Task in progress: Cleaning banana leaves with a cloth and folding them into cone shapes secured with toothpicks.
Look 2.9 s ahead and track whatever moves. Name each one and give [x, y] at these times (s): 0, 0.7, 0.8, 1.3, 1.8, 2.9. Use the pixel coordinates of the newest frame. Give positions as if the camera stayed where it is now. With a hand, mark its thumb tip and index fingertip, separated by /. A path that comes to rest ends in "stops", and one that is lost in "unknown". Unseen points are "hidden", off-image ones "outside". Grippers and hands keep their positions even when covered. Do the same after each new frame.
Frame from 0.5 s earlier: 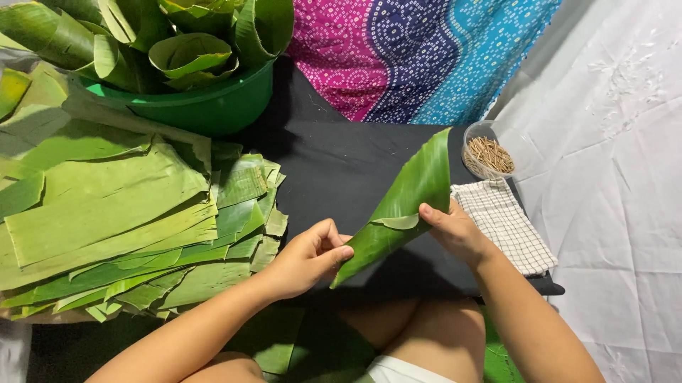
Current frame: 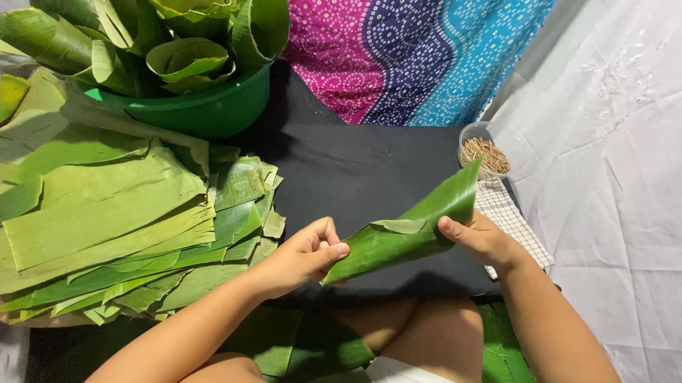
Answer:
rolled banana leaf cone: [410, 230] [405, 240] [405, 241] [394, 237] [395, 222] [389, 193]
left hand: [342, 246]/[333, 251] [355, 256]/[346, 258] [352, 255]/[343, 258] [350, 251]/[342, 252] [353, 260]/[367, 263] [349, 253]/[347, 219]
right hand: [454, 222]/[429, 217] [418, 224]/[395, 241] [418, 224]/[397, 242] [401, 279]/[394, 260] [415, 248]/[406, 229] [412, 220]/[417, 203]

